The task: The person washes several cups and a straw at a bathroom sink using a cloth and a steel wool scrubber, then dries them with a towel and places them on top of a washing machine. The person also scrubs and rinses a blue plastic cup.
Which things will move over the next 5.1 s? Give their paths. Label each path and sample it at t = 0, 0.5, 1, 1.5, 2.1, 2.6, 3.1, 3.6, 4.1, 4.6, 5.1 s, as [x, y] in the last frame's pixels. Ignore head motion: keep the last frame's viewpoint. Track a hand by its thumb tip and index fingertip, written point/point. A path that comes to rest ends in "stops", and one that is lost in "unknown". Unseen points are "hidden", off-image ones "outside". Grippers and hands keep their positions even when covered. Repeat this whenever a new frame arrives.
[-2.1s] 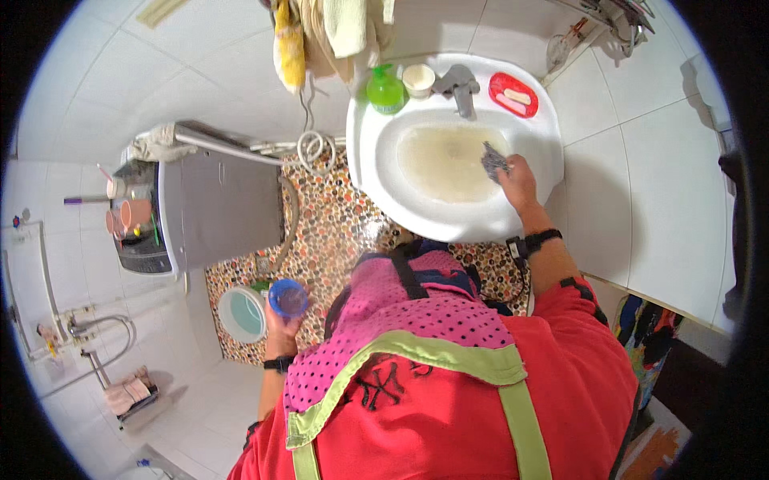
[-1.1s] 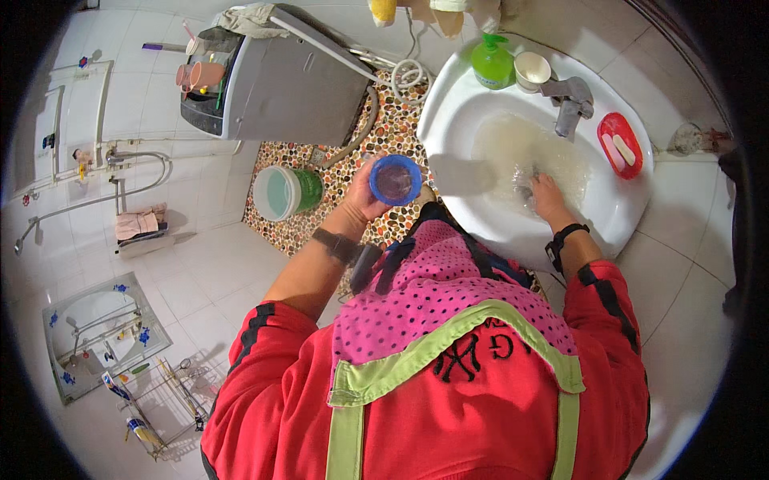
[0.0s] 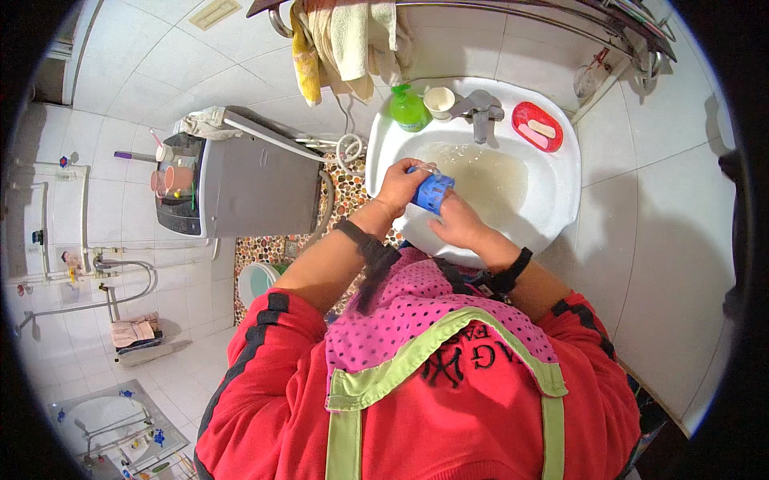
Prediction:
blue plastic cup: [433, 192] [438, 176] [438, 166] [438, 171] [451, 150] [435, 177] [446, 175] [448, 177] [439, 175] [438, 169] [444, 174]
left hand: [433, 169]/[429, 168] [444, 158]/[438, 147] [441, 138]/[434, 138] [448, 144]/[436, 140] [426, 164]/[423, 110] [430, 148]/[432, 154] [438, 149]/[440, 151] [446, 156]/[446, 152] [441, 144]/[441, 150] [434, 143]/[435, 145] [438, 157]/[439, 149]
right hand: [431, 220]/[427, 203] [422, 201]/[422, 167] [431, 182]/[428, 167] [435, 187]/[434, 167] [459, 174]/[448, 147] [450, 191]/[443, 183] [456, 179]/[453, 173] [449, 189]/[437, 163] [430, 209]/[429, 178] [442, 205]/[444, 188] [442, 198]/[432, 169]

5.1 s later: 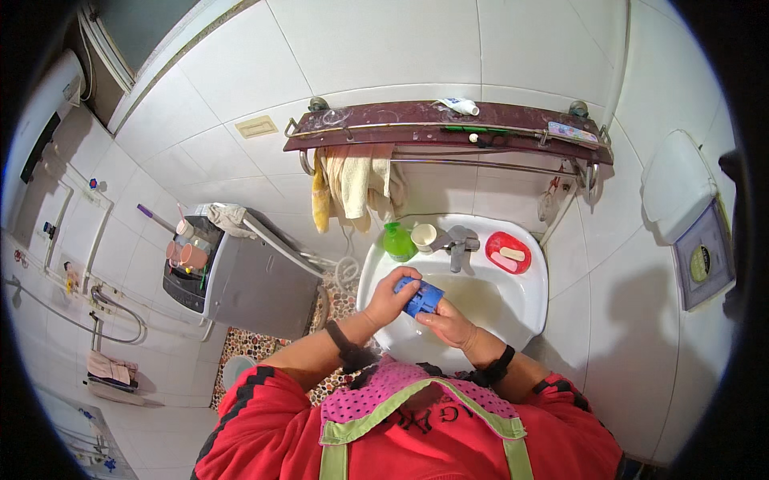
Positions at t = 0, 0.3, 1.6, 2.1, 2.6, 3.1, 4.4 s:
left hand: [416, 284]/[418, 277] [417, 279]/[418, 282] [418, 274]/[420, 267] [416, 268]/[411, 280] [430, 269]/[428, 261] [433, 266]/[426, 272] [420, 277]/[417, 273]
right hand: [417, 316]/[411, 293] [404, 330]/[407, 307] [423, 305]/[414, 278] [419, 317]/[416, 313] [435, 296]/[424, 275] [423, 313]/[416, 300] [416, 316]/[419, 300]

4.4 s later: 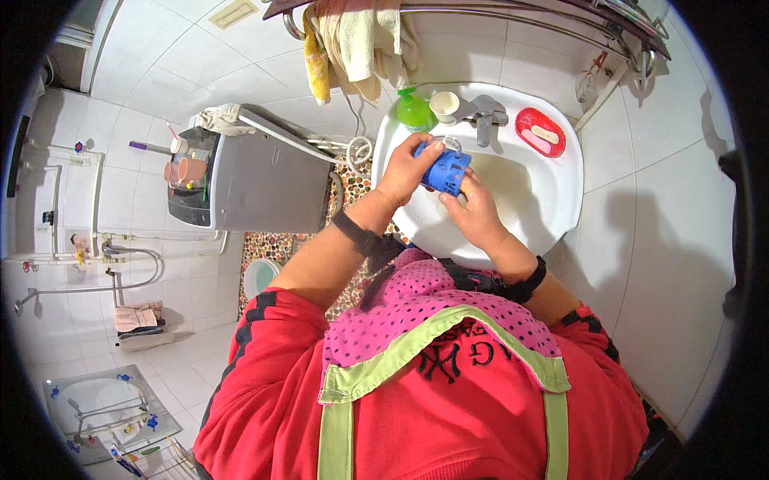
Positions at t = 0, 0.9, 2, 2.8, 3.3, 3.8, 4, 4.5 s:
blue plastic cup: [446, 169] [442, 184] [443, 198] [437, 186] [419, 186] [442, 204] [439, 205] [426, 202]
steel wool scrubber: hidden hidden hidden hidden [494, 167] [501, 180] [500, 182] [443, 197]
left hand: [444, 149]/[440, 145] [448, 158]/[439, 157] [449, 145]/[456, 164] [444, 154]/[428, 163] [395, 153]/[393, 173] [423, 158]/[405, 180] [420, 160]/[403, 183] [431, 163]/[406, 185]
right hand: [441, 195]/[443, 176] [433, 206]/[430, 190] [451, 226]/[455, 209] [453, 212]/[446, 202] [506, 178]/[500, 156] [512, 192]/[505, 171] [510, 192]/[505, 171] [468, 232]/[446, 207]

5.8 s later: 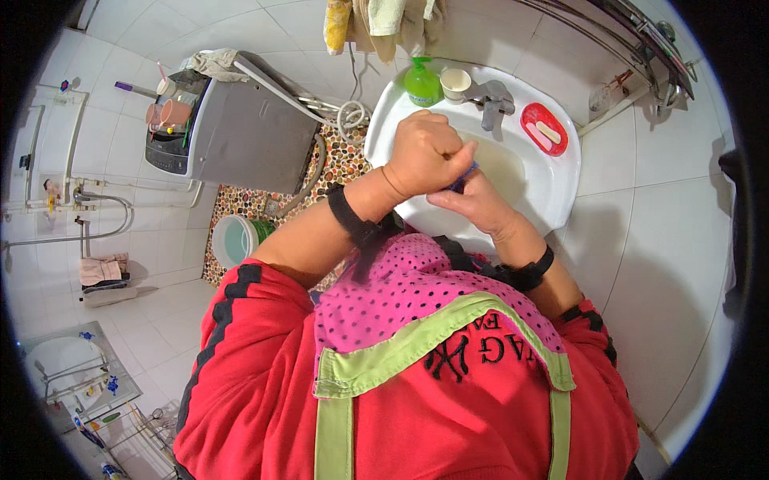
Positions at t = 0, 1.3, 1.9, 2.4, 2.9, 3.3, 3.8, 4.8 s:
blue plastic cup: [463, 179] [434, 178] [448, 149] [402, 170] [415, 184] [397, 144] [438, 134] [405, 148]
steel wool scrubber: hidden hidden [455, 163] [429, 165] [451, 156] [466, 149] [457, 115] [451, 187]
left hand: [470, 151]/[446, 159] [460, 144]/[433, 155] [456, 121]/[431, 134] [445, 116]/[430, 136] [459, 144]/[428, 153] [372, 102]/[381, 120] [420, 130]/[422, 146] [384, 118]/[388, 137]
right hand: [432, 189]/[428, 169] [436, 190]/[428, 181] [461, 155]/[451, 138] [447, 203]/[430, 187] [403, 193]/[399, 172] [471, 149]/[467, 135] [449, 130]/[453, 113] [456, 167]/[448, 175]

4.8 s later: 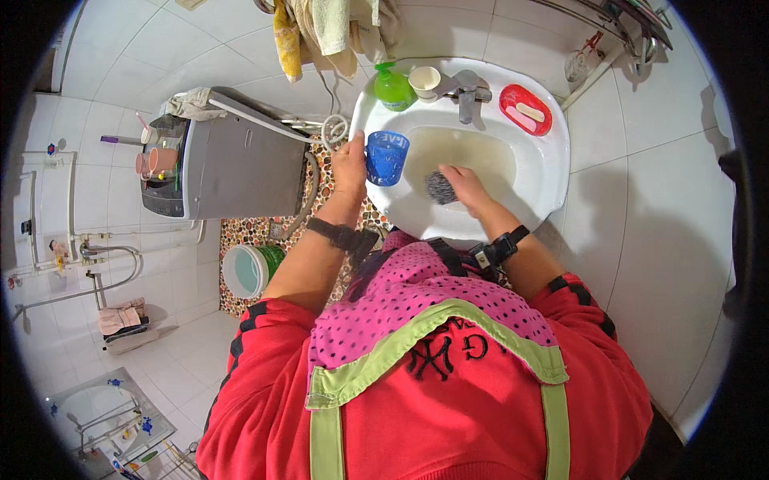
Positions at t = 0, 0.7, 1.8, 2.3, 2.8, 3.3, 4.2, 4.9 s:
blue plastic cup: [386, 157] [431, 153] [459, 151] [457, 146] [466, 141] [466, 142] [470, 154] [461, 142]
steel wool scrubber: [440, 187] [465, 172] stops
left hand: [359, 132]/[367, 150] [424, 158]/[418, 165] [450, 154]/[446, 160] [449, 149]/[444, 156] [459, 148]/[454, 155] [460, 145]/[457, 154] [457, 151]/[458, 158] [445, 153]/[450, 159]
right hand: [441, 166]/[436, 176] [453, 95]/[448, 101] [470, 98]/[463, 104] [452, 85]/[449, 93] [455, 87]/[453, 92] [458, 85]/[456, 93] [505, 168]/[499, 171] [494, 180]/[487, 183]

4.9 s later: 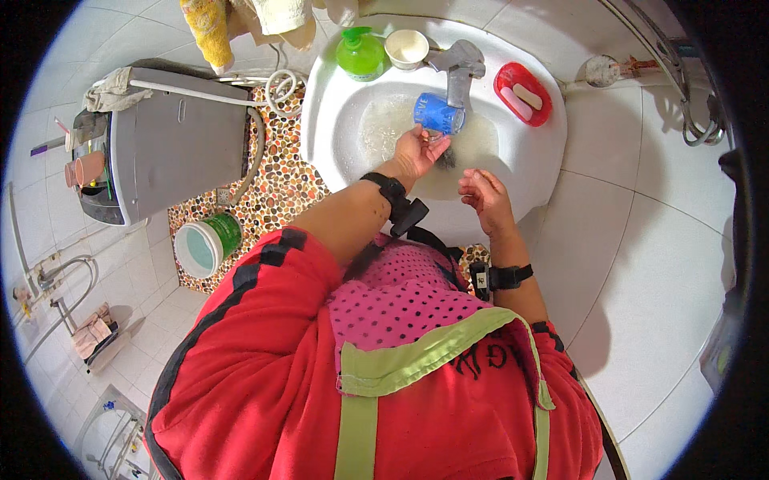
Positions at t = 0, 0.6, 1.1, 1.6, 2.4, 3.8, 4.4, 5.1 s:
blue plastic cup: [437, 114] [442, 116] [459, 120] [443, 120] [455, 142] [441, 114] [424, 122] [360, 120]
left hand: [416, 124]/[423, 135] [424, 121]/[430, 135] [450, 135]/[446, 128] [436, 127]/[429, 127] [442, 115]/[439, 134] [429, 118]/[424, 127] [431, 134]/[426, 141] [367, 161]/[365, 157]
right hand: [477, 172]/[467, 172] [469, 184]/[461, 182] [462, 189]/[454, 189] [457, 191]/[449, 189] [459, 137]/[454, 129] [441, 136]/[458, 116] [476, 135]/[479, 122] [443, 96]/[442, 67]

